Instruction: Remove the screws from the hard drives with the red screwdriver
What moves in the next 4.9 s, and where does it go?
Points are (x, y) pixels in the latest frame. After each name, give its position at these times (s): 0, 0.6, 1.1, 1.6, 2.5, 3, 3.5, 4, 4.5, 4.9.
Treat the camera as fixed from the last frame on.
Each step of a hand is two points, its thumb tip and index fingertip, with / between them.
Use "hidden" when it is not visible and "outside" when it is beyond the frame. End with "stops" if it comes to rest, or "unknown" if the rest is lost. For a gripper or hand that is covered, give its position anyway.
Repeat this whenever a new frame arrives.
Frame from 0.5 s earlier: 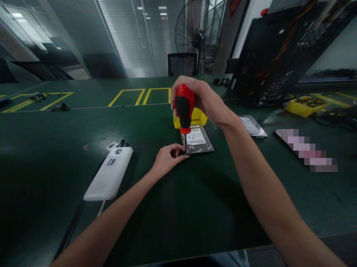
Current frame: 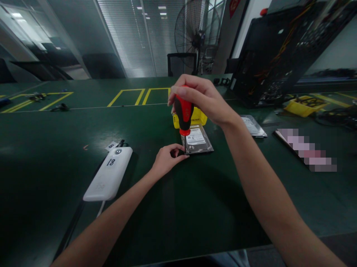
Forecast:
right hand: (177, 89)/(174, 101) (174, 91)/(177, 97) (183, 78)/(173, 97) (171, 100)/(178, 101) (176, 87)/(172, 100) (169, 97)/(176, 97) (178, 80)/(168, 96) (170, 97)/(176, 97) (178, 80)/(168, 99) (175, 89)/(178, 95)

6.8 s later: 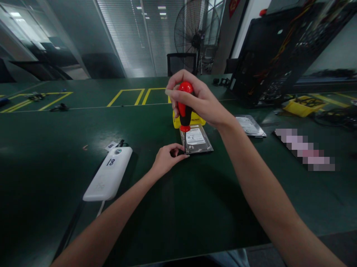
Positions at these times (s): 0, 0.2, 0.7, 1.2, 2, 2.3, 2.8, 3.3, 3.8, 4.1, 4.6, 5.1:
right hand: (171, 94)/(171, 91) (178, 78)/(172, 95) (177, 90)/(179, 95) (173, 94)/(176, 96) (179, 78)/(170, 100) (176, 88)/(172, 102) (172, 91)/(166, 98) (176, 84)/(161, 80) (174, 90)/(175, 92) (180, 78)/(171, 93) (171, 100)/(174, 98) (174, 83)/(168, 98)

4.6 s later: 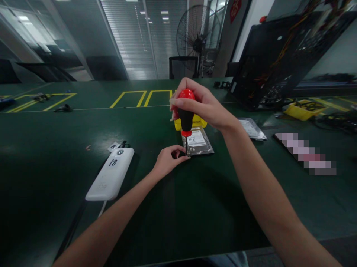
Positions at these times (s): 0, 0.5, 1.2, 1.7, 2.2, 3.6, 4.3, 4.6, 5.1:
right hand: (175, 104)/(178, 102) (178, 87)/(173, 102) (174, 106)/(182, 103) (175, 95)/(175, 107) (180, 91)/(174, 104) (175, 102)/(177, 107) (176, 95)/(178, 101) (173, 99)/(180, 101) (178, 86)/(174, 105)

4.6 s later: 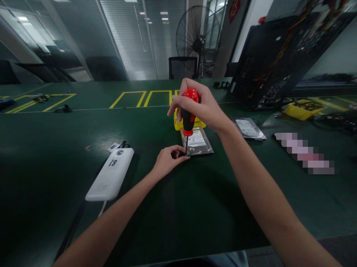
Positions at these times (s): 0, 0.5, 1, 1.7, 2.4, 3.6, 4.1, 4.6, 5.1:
right hand: (172, 99)/(179, 101) (177, 87)/(173, 105) (172, 93)/(179, 103) (169, 104)/(175, 102) (171, 106)/(171, 94) (181, 84)/(172, 104) (170, 103)/(177, 103) (170, 105)/(170, 105) (176, 97)/(178, 105)

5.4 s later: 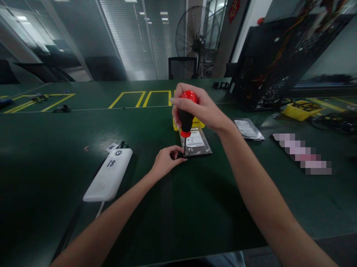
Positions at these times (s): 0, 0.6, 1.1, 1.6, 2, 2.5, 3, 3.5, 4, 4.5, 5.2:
right hand: (172, 101)/(178, 106) (181, 84)/(170, 106) (171, 102)/(178, 105) (180, 90)/(169, 108) (177, 96)/(161, 101) (181, 96)/(174, 102) (175, 96)/(171, 102) (177, 92)/(171, 106) (173, 105)/(179, 105) (173, 101)/(175, 110) (174, 103)/(167, 103)

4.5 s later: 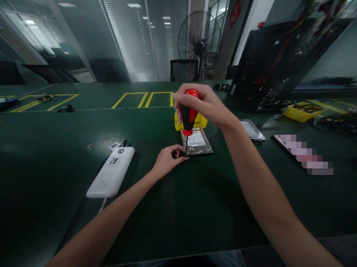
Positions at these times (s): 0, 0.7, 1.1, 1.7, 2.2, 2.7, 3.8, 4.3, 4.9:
red and black screwdriver: (189, 122) (185, 121) (186, 118) (232, 126) (228, 140) (226, 142) hidden hidden hidden
right hand: (177, 97)/(179, 107) (178, 99)/(171, 99) (176, 100)/(175, 92) (216, 103)/(217, 105) (216, 126)/(217, 127) (213, 131)/(215, 129) (202, 124)/(200, 119) (199, 126)/(200, 124) (202, 121)/(202, 121)

